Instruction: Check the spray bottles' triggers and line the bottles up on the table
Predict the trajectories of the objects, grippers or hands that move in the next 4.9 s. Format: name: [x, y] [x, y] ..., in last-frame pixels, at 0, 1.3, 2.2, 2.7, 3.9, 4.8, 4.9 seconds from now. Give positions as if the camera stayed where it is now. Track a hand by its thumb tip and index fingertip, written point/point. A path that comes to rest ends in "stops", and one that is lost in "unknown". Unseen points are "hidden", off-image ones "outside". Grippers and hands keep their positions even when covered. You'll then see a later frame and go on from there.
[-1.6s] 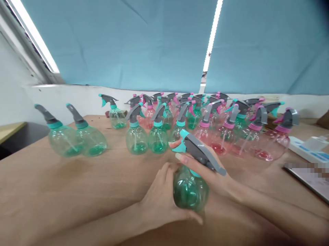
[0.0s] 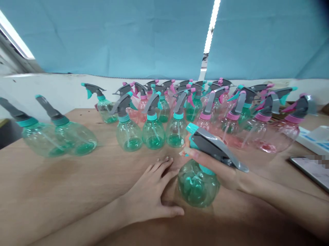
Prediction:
right hand: [188, 151]/[201, 161] [185, 154]/[175, 145] [186, 156]/[176, 148] [185, 153]/[180, 149] [187, 154]/[176, 141] [183, 157]/[177, 136] [183, 159]/[177, 138]

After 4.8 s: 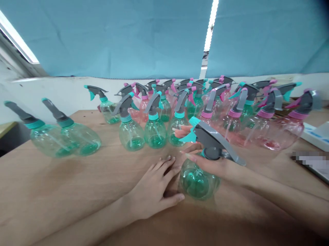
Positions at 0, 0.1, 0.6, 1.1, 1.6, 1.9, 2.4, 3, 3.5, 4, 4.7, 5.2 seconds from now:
right hand: [185, 155]/[178, 135] [185, 157]/[178, 137] [186, 157]/[178, 148] [191, 152]/[189, 157] [191, 155]/[186, 155] [189, 156]/[187, 159] [190, 154]/[179, 147] [191, 155]/[176, 133] [195, 155]/[182, 151] unknown

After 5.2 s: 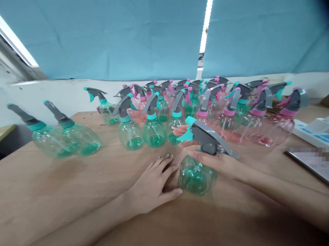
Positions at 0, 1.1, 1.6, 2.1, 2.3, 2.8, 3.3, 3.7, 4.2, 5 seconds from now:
green spray bottle with grey and teal trigger: [200, 163] [199, 163] [199, 163] [201, 163] [201, 164] [201, 164] [199, 166] [198, 164] [163, 169] [97, 144]
left hand: [181, 193]/[179, 166] [181, 194]/[179, 166] [181, 193]/[179, 167] [181, 193]/[179, 167] [181, 193]/[179, 167] [181, 190]/[179, 166] [183, 192]/[179, 167] [182, 193]/[179, 166] [138, 201]/[142, 181] [84, 204]/[92, 194]
right hand: [189, 152]/[180, 151] [183, 151]/[173, 141] [184, 152]/[173, 140] [185, 149]/[177, 145] [185, 148]/[186, 146] [182, 151]/[177, 140] [182, 156]/[179, 139] [193, 171]/[194, 144] [162, 176]/[168, 159] [89, 141]/[95, 133]

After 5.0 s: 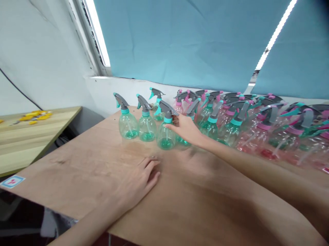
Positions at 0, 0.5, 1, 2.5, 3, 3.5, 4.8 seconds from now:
green spray bottle with grey and teal trigger: [167, 129] [166, 123] [167, 120] stops
green spray bottle with grey and teal trigger: [185, 126] [185, 126] [185, 126] [202, 160] [264, 170] [258, 166] [272, 162]
left hand: [158, 172]/[162, 167] [158, 172]/[162, 166] [159, 172]/[162, 167] [210, 184]/[205, 150] unknown
right hand: [166, 125]/[168, 120] [166, 119]/[167, 115] [177, 129]/[176, 123] [219, 171]/[208, 151] [277, 150]/[263, 139] [269, 142]/[264, 139] [276, 139]/[263, 132]

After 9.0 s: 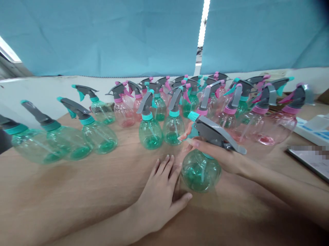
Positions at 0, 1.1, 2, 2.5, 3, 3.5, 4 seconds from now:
right hand: [189, 142]/[185, 146] [189, 142]/[186, 135] [186, 148]/[184, 130] [184, 150]/[181, 122] [187, 147]/[179, 134] [188, 147]/[176, 121] [190, 147]/[177, 129]

